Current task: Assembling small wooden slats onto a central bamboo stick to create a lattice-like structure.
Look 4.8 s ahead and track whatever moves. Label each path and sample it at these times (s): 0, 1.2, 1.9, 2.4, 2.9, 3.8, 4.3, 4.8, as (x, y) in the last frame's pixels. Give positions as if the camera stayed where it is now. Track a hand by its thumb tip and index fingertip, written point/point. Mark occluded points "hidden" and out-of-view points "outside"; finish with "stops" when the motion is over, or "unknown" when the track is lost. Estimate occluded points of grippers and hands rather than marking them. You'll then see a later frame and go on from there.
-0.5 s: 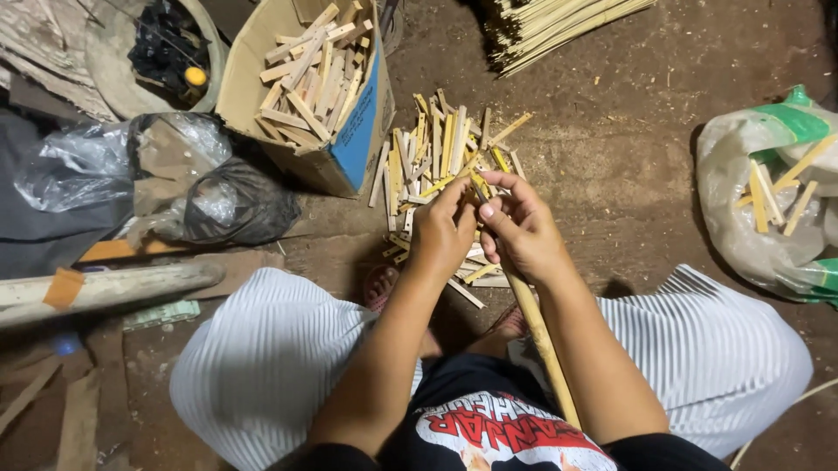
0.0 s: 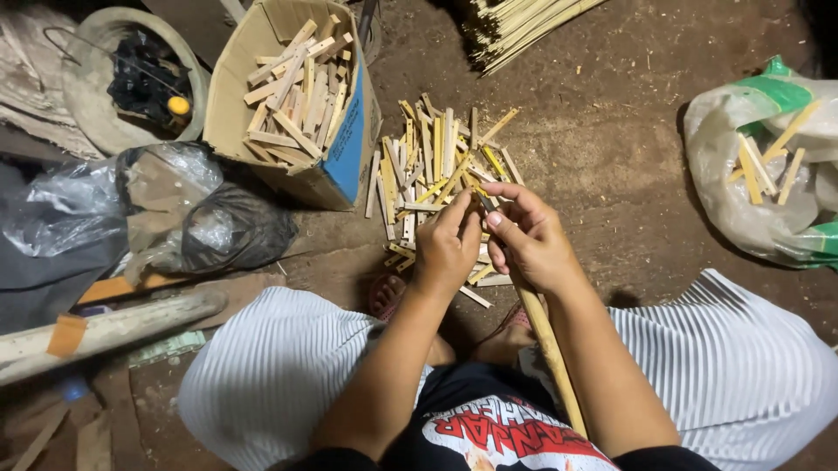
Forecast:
long bamboo-handled carving tool: (538, 321) (513, 319) (524, 323) (522, 323) (536, 312) (533, 318) (521, 329) (542, 310)
yellow wooden slat: (474, 199) (454, 211) (462, 228) (459, 240) (451, 249) (456, 215) (459, 214) (459, 227)
left hand: (474, 216)/(475, 190) (443, 211)/(444, 210) (447, 208)/(459, 207) (448, 212)/(452, 214) (439, 208)/(454, 205) (453, 215)/(454, 200) (455, 219)/(451, 208) (459, 231)/(457, 220)
right hand: (493, 218)/(486, 190) (460, 230)/(448, 200) (474, 227)/(467, 196) (469, 228)/(460, 202) (502, 214)/(494, 189) (492, 224)/(488, 191) (466, 241)/(461, 208) (502, 211)/(492, 188)

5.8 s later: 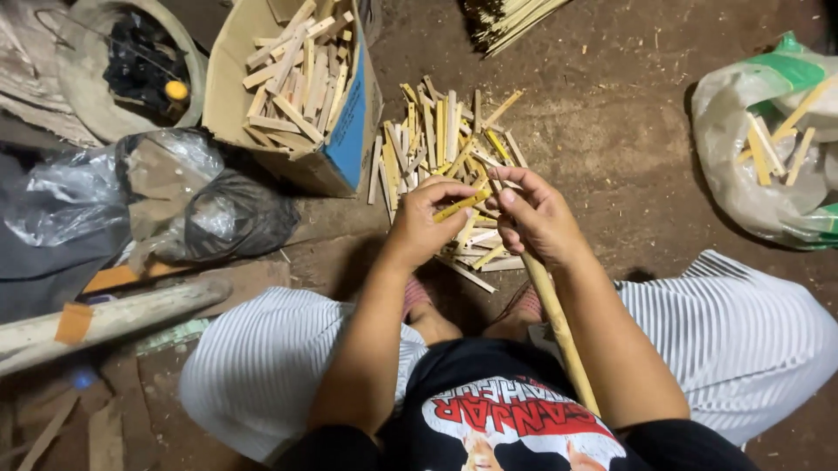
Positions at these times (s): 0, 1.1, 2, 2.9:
long bamboo-handled carving tool: (545, 290) (682, 267) (530, 331) (560, 316)
yellow wooden slat: (461, 204) (812, 173) stops
pale wooden slat: hidden (543, 191) (464, 230) (472, 232)
left hand: (471, 209)/(473, 189) (533, 193)/(531, 188) (460, 242)/(462, 215) (479, 239)/(479, 216)
right hand: (503, 193)/(496, 173) (707, 110)/(713, 105) (480, 249)/(472, 216) (525, 225)/(514, 200)

